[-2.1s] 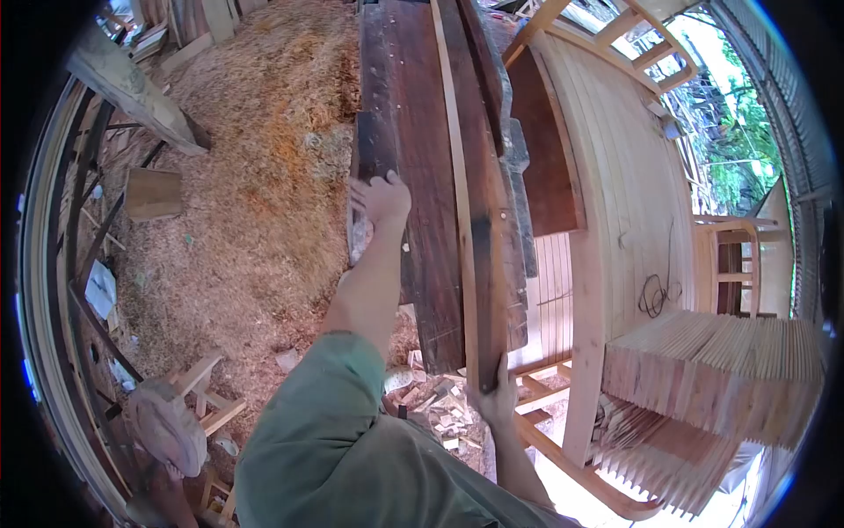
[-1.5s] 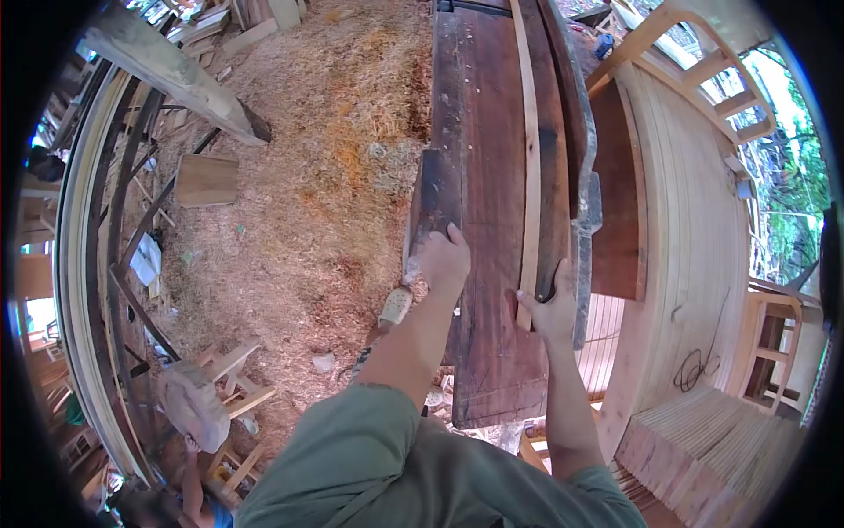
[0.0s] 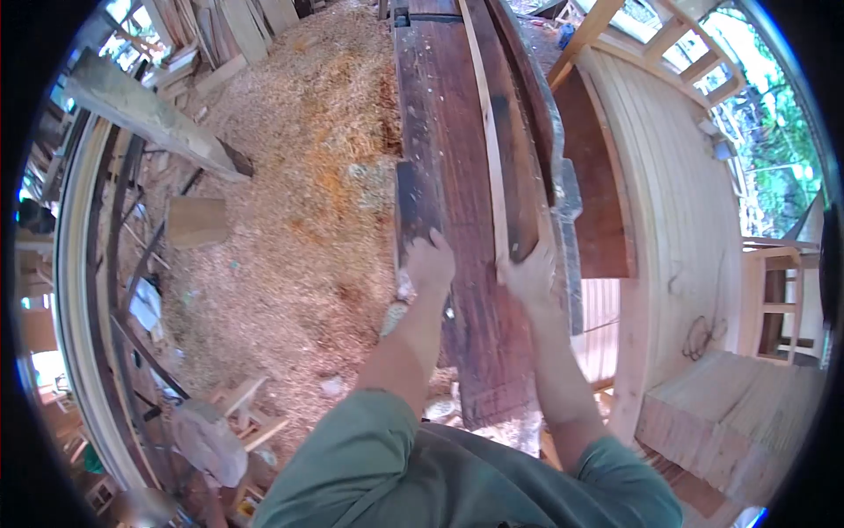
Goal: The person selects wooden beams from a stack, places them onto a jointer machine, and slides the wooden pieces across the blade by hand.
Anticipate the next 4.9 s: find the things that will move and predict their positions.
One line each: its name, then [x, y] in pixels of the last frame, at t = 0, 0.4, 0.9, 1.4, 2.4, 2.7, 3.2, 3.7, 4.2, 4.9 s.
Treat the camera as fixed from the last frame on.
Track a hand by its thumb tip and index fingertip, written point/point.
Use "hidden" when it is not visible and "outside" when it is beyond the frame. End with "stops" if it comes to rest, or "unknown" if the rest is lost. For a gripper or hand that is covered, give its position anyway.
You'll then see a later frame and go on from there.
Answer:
long wooden beam with dark and pale faces: [505, 125] [525, 298] [528, 341] [521, 302] [503, 165] [502, 161] [490, 109] [488, 66] [462, 12] [468, 44]
left hand: [433, 232]/[422, 246] [494, 286]/[480, 279] [532, 428]/[512, 413] [474, 263]/[453, 259] [427, 234]/[424, 258] stops
right hand: [505, 255]/[548, 231] [500, 489]/[531, 475] outside/[520, 523] [492, 495]/[521, 480] [497, 316]/[538, 271] [501, 325]/[537, 296] [500, 233]/[527, 209] [497, 138]/[521, 119] [467, 61]/[496, 48] [487, 179]/[522, 144]

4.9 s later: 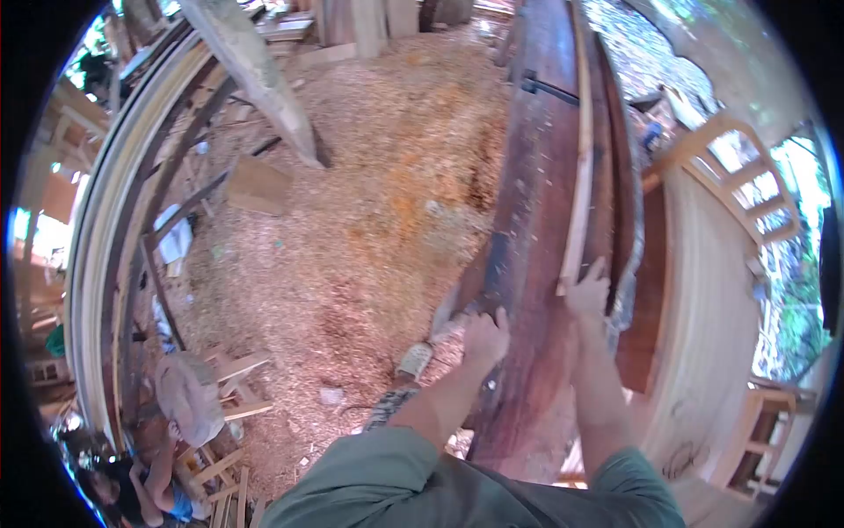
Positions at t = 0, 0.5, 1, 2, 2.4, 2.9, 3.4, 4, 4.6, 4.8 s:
long wooden beam with dark and pale faces: [595, 145] [568, 337] [555, 406] [596, 261] [602, 206] [592, 113] [585, 75] [594, 132] [565, 290] [559, 369]
left hand: [501, 310]/[485, 322] [524, 347]/[507, 335] [508, 518]/[496, 496] [503, 322]/[487, 331] [500, 323]/[484, 333] [500, 324]/[485, 332] [503, 327]/[486, 333] [504, 326]/[486, 331] [427, 369]/[416, 366] [334, 444]/[332, 442]
right hand: [567, 277]/[606, 256] [485, 501]/[532, 495] outside [544, 389]/[583, 374] [574, 301]/[607, 286] [586, 207]/[613, 196] [595, 144]/[620, 141] [571, 227]/[604, 231] [486, 462]/[524, 455] outside/[488, 510]

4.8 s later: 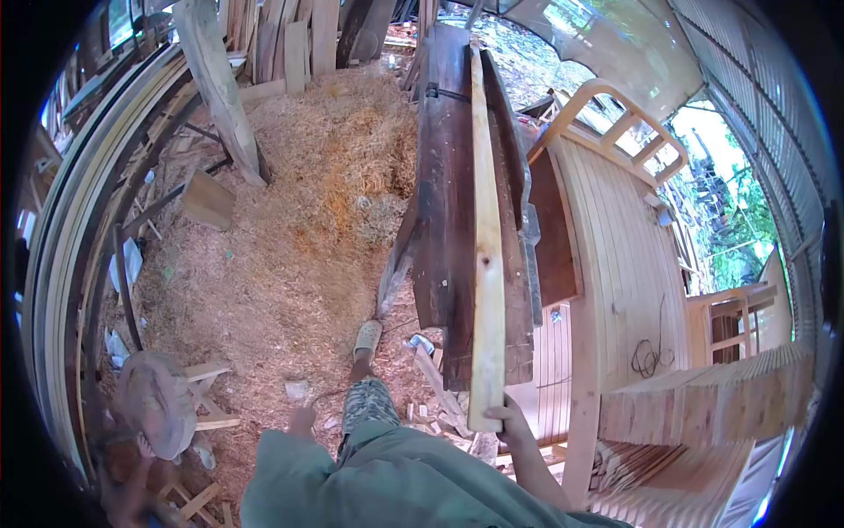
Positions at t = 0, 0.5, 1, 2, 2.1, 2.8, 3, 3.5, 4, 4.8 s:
long wooden beam with dark and pale faces: [487, 224] [562, 337] [634, 434] [632, 332] [608, 316] [477, 285] [476, 283] [484, 279] [478, 278] [475, 156]
left hand: [314, 408]/[311, 410] [330, 378]/[322, 376] [313, 428]/[306, 429] [323, 429]/[322, 438] [324, 426]/[322, 432] [323, 408]/[318, 411] [353, 409]/[344, 407] [398, 376]/[384, 377] [427, 289]/[415, 297] [434, 249]/[427, 268]
right hand: [489, 411]/[484, 392] [588, 438]/[539, 407] [653, 443]/[628, 442] [684, 409]/[637, 379] [657, 413]/[597, 385] [488, 434]/[458, 415] [483, 434]/[457, 415] [478, 446]/[485, 426] [457, 461]/[487, 433] [470, 235]/[488, 208]

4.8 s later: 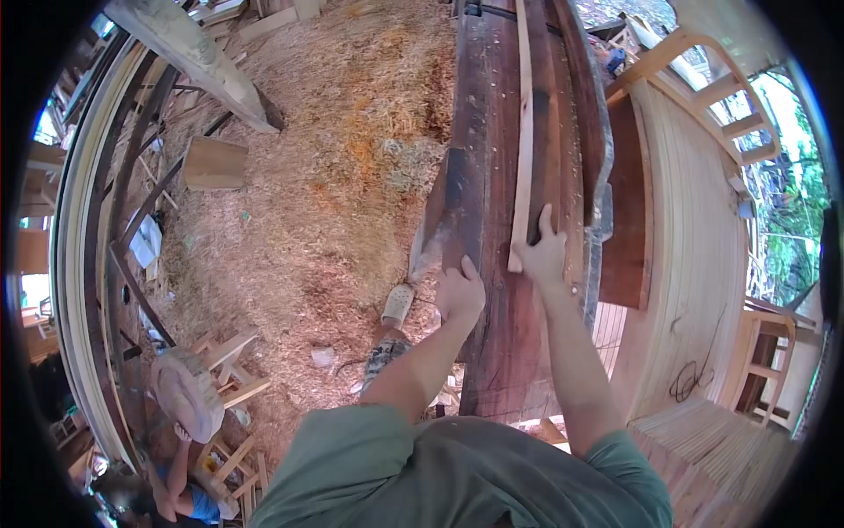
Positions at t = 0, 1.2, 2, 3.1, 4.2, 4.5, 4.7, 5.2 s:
long wooden beam with dark and pale faces: [537, 119] [543, 71] [498, 324] [534, 462] hidden hidden hidden [522, 352]
left hand: [465, 260]/[455, 279] [469, 260]/[458, 274] [310, 436]/[305, 429] [310, 425]/[315, 428] [316, 419]/[317, 422] [326, 431]/[327, 432] [327, 430]/[328, 431] [339, 431]/[334, 419]
right hand: [518, 243]/[549, 204] [578, 221]/[540, 199] [453, 484]/[430, 457] [495, 516]/[454, 526] unknown

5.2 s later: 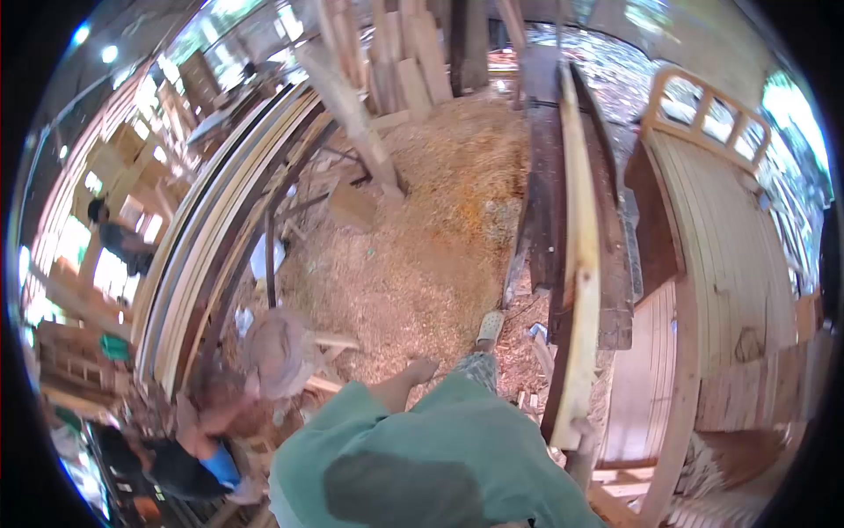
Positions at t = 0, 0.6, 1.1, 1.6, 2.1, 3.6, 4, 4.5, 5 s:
long wooden beam with dark and pale faces: [580, 244] [585, 268] [587, 249] [584, 258] [587, 215] [582, 148] [579, 138] [582, 153] [581, 139]
left hand: [437, 370]/[432, 364] [568, 284]/[557, 279] [587, 255]/[576, 249] [604, 259]/[591, 255] [599, 192]/[591, 193] [587, 125]/[582, 127] [586, 117]/[581, 117] [594, 149]/[587, 149] [587, 127]/[583, 128]
right hand: [585, 420]/[581, 404] [531, 509]/[569, 496] [542, 467]/[580, 460] [539, 507]/[569, 509] [550, 435]/[574, 439] [581, 282]/[598, 282] [581, 250]/[601, 251] [578, 235]/[601, 228] [578, 197]/[594, 192]

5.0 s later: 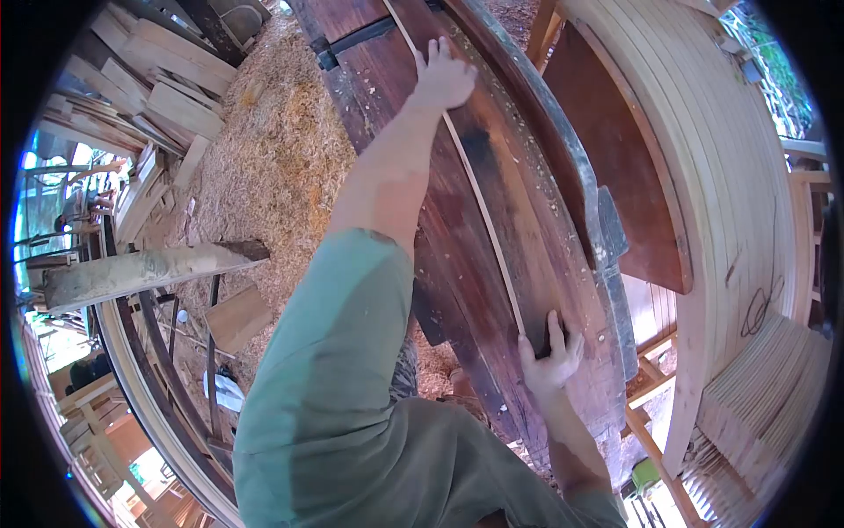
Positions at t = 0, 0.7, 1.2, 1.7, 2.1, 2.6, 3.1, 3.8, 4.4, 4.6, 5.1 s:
long wooden beam with dark and pale faces: [472, 132] [399, 32] outside outside [322, 97] [450, 284] [480, 387] [492, 400] [469, 366] outside hidden
left hand: [467, 67]/[453, 64] [357, 137]/[368, 158] [360, 140]/[370, 160] [357, 139]/[370, 161] [347, 225]/[349, 237] [360, 391]/[359, 385] [474, 407]/[525, 390] [477, 423]/[529, 401] [420, 326]/[455, 302] outside/[492, 508] outside
right hand: [523, 337]/[553, 312] [437, 130]/[462, 101] [393, 41]/[417, 21] [362, 49]/[388, 38] [437, 381]/[419, 336] [518, 486]/[526, 447] outside/[528, 496] outside [557, 469]/[534, 456] outside unknown

